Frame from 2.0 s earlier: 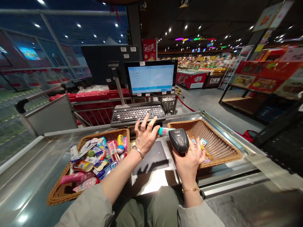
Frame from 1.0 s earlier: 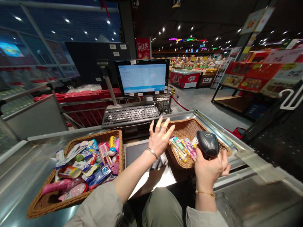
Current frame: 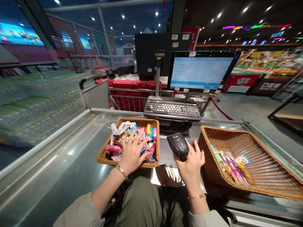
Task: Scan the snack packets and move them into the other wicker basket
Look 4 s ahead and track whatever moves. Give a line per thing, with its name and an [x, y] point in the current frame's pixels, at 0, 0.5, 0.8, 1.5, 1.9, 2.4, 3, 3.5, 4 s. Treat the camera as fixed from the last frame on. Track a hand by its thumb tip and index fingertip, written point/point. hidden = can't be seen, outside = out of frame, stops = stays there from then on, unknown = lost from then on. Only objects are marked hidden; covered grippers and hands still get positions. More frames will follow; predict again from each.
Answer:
long white and purple packet: [122, 129] [122, 129] [122, 129] hidden hidden [132, 140] [134, 138] stops
left hand: [149, 151]/[149, 140] [153, 159]/[151, 157] [148, 144]/[146, 146] [135, 126]/[134, 129] [138, 132]/[141, 132] [118, 141]/[123, 144] [130, 142]/[128, 139] [133, 140]/[129, 139] [131, 138]/[129, 137]

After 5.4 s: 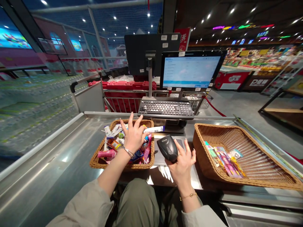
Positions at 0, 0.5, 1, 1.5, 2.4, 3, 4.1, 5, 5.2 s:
black barcode scanner: [168, 148] [168, 148] [167, 147] [166, 148] [167, 148] [184, 146] [247, 155] [223, 148] [203, 144]
long white and purple packet: [154, 129] [155, 129] [154, 129] [154, 128] [155, 129] [163, 128] [201, 136] [214, 151] [217, 155]
left hand: [148, 133]/[146, 130] [148, 132]/[147, 130] [148, 132]/[146, 129] [148, 131]/[146, 129] [148, 131]/[148, 129] [160, 130]/[158, 128] [205, 133]/[205, 129] [191, 139]/[190, 126] [176, 140]/[175, 127]
right hand: [169, 155]/[170, 150] [169, 155]/[170, 150] [169, 155]/[169, 151] [168, 156]/[168, 151] [170, 156]/[170, 151] [183, 153]/[185, 149] [233, 154]/[245, 156] [215, 152]/[231, 148] [198, 149]/[209, 142]

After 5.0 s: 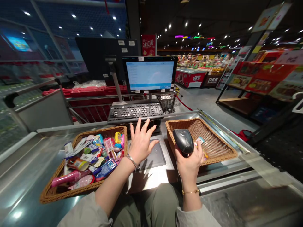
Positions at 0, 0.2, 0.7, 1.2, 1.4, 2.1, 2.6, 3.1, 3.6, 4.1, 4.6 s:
black barcode scanner: [183, 141] [168, 141] [143, 144] [131, 150] stops
blue and white candy egg: [117, 147] [117, 147] [117, 147] [117, 147] [117, 147] [117, 147] [117, 147] [110, 152] [103, 153] [99, 152] [98, 148]
left hand: [157, 139]/[156, 127] [144, 144]/[142, 130] [113, 151]/[109, 139] [102, 156]/[99, 144] [106, 156]/[103, 144] [117, 153]/[117, 143] [116, 151]/[117, 145] [106, 157]/[110, 147] [99, 157]/[102, 148] [95, 156]/[96, 148] [99, 153]/[94, 149]
right hand: [177, 146]/[189, 140] [164, 148]/[173, 138] [143, 152]/[145, 145] [133, 158]/[132, 152] [133, 159]/[132, 153] [132, 159]/[132, 152] [132, 158]/[132, 152] [132, 159]/[132, 152] [133, 159]/[133, 151] stops

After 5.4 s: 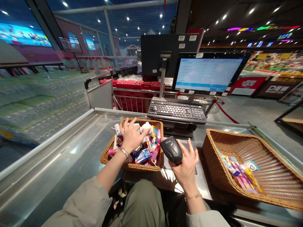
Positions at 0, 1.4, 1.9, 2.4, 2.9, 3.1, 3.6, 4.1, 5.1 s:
black barcode scanner: [171, 149] [172, 151] [172, 151] [173, 151] [179, 150] [184, 151] [210, 157] [254, 170] [247, 166]
blue and white candy egg: [146, 129] [155, 127] [155, 127] [156, 127] [160, 127] [164, 127] [181, 128] [207, 134] hidden
left hand: [148, 130]/[142, 131] [156, 127]/[151, 129] [156, 126]/[151, 129] [156, 125]/[151, 129] [162, 125]/[155, 129] [167, 126]/[159, 129] [185, 128]/[175, 129] [211, 135]/[198, 135] [199, 151]/[192, 133]
right hand: [171, 156]/[173, 150] [171, 156]/[173, 154] [171, 156]/[174, 153] [172, 156]/[175, 152] [177, 157]/[181, 151] [181, 157]/[186, 153] [204, 161]/[218, 152] [238, 169]/[266, 169] [230, 166]/[255, 166]

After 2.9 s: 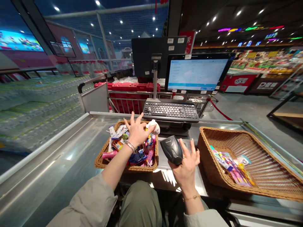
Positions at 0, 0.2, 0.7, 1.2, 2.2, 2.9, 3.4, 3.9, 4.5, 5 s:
black barcode scanner: [171, 149] [176, 150] [200, 154] [241, 164] [235, 161] [179, 143] [177, 143] stops
blue and white candy egg: [153, 127] [157, 128] [173, 128] [197, 132] hidden hidden hidden hidden hidden hidden
slim pink candy packet: [153, 138] [153, 138] [153, 138] [153, 138] [153, 138] [153, 138] [153, 138] [151, 137] [149, 135] [145, 134]
left hand: [154, 126]/[149, 130] [159, 127]/[153, 129] [176, 127]/[167, 129] [201, 133]/[190, 133] [191, 149]/[184, 132] [152, 143]/[147, 128] [150, 142]/[155, 126] [149, 137]/[154, 131] [145, 136]/[147, 134] [141, 135]/[144, 132]
right hand: [170, 156]/[174, 150] [174, 156]/[179, 152] [195, 159]/[207, 149] [226, 164]/[252, 162] [219, 162]/[242, 160] [176, 148]/[180, 144] [173, 149]/[177, 145] stops

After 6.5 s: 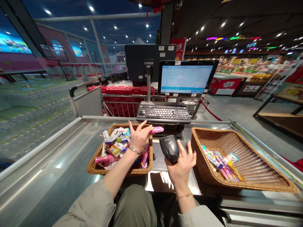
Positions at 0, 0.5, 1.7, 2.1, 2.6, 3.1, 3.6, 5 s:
black barcode scanner: [169, 148] [169, 148] [169, 148] [169, 148] [168, 148] [169, 149] [176, 148] [221, 154]
slim pink candy packet: [157, 130] [157, 129] [158, 130] [158, 130] [158, 128] [158, 129] [163, 129] [199, 134]
left hand: [153, 133]/[155, 129] [153, 132]/[155, 129] [153, 132]/[156, 129] [155, 132]/[156, 129] [154, 131]/[156, 128] [155, 131]/[156, 128] [159, 131]/[161, 128] [191, 135]/[193, 131]
right hand: [167, 154]/[171, 150] [167, 154]/[171, 152] [167, 154]/[172, 151] [167, 154]/[171, 152] [166, 155]/[170, 152] [168, 154]/[171, 150] [173, 154]/[179, 149] [213, 157]/[229, 154]

